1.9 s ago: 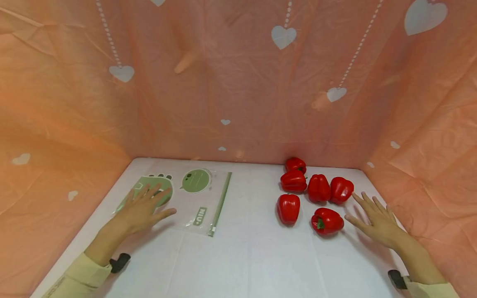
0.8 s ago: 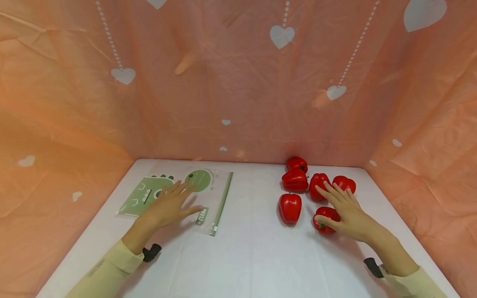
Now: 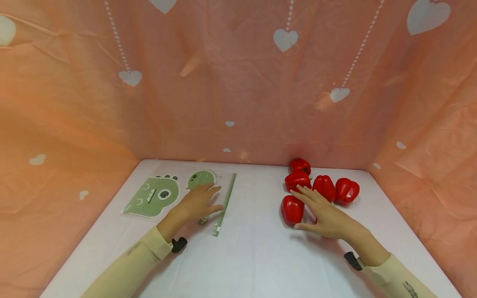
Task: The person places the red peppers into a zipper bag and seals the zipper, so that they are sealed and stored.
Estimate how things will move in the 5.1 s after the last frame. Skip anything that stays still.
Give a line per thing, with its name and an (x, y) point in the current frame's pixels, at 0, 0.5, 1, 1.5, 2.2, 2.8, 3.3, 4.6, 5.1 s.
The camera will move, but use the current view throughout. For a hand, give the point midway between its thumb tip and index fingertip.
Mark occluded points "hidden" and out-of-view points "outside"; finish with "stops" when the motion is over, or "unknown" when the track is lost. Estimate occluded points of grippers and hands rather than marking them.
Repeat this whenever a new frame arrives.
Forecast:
red bell pepper: (292, 209) (292, 209) (293, 213) (292, 216) (285, 220) (279, 221) (263, 207) (238, 192) (239, 193)
left hand: (219, 197) (224, 199) (224, 200) (216, 202) (212, 202) (211, 203) (212, 206) (216, 204) (217, 197)
right hand: (290, 211) (286, 214) (292, 215) (294, 215) (290, 219) (285, 222) (270, 210) (242, 196) (244, 196)

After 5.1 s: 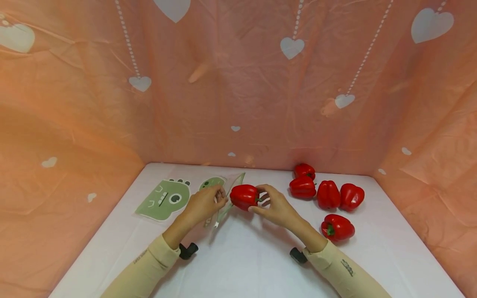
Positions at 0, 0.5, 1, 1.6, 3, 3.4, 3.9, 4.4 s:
clear zipper bag with green dinosaur print: (193, 201) (198, 201) (203, 203) (200, 206) (193, 207) stops
red bell pepper: (244, 197) (246, 196) (246, 196) (239, 196) (228, 196) stops
left hand: (223, 201) (227, 199) (233, 202) (229, 204) (225, 205) stops
right hand: (249, 200) (251, 199) (251, 198) (243, 196) (243, 199) (255, 201) (278, 207) (303, 214)

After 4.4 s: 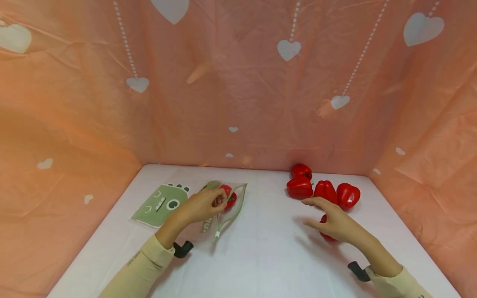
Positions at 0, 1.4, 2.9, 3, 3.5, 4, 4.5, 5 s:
red bell pepper: (332, 228) (334, 228) (311, 222) (307, 220) (284, 213) (265, 208) (248, 205) (240, 204)
right hand: (301, 213) (333, 228) (313, 225) (309, 222) (286, 216) (267, 211) (249, 207) (242, 206)

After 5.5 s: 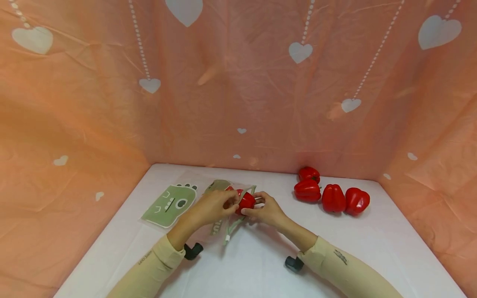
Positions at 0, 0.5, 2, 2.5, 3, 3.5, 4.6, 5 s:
right hand: (244, 205) (241, 204) (265, 198) (285, 199) (305, 195) (320, 188) (329, 188) (329, 190)

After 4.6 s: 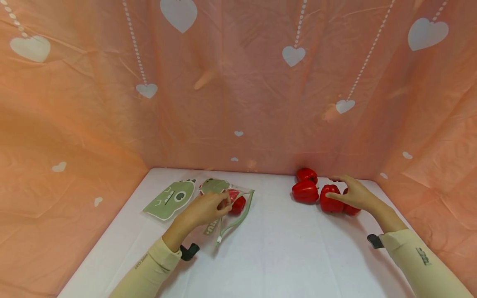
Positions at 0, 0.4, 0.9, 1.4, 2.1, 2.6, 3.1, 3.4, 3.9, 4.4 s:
red bell pepper: (331, 199) (331, 199) (331, 199) (332, 202) (330, 206) (312, 205) (294, 206) (284, 208) (269, 213) (255, 213)
right hand: (326, 188) (326, 190) (325, 194) (327, 198) (325, 203) (313, 202) (298, 202) (289, 204) (274, 209) (261, 212)

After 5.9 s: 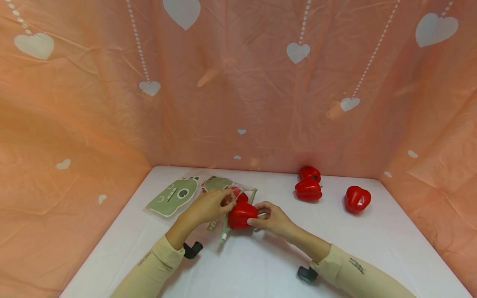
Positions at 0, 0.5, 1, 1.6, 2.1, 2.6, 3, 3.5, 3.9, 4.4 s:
red bell pepper: (243, 216) (242, 217) (238, 217) (236, 215) (237, 211) (235, 212) (234, 213) (233, 214) stops
right hand: (248, 216) (245, 218) (241, 218) (239, 218) (239, 214) (237, 215) (236, 215) stops

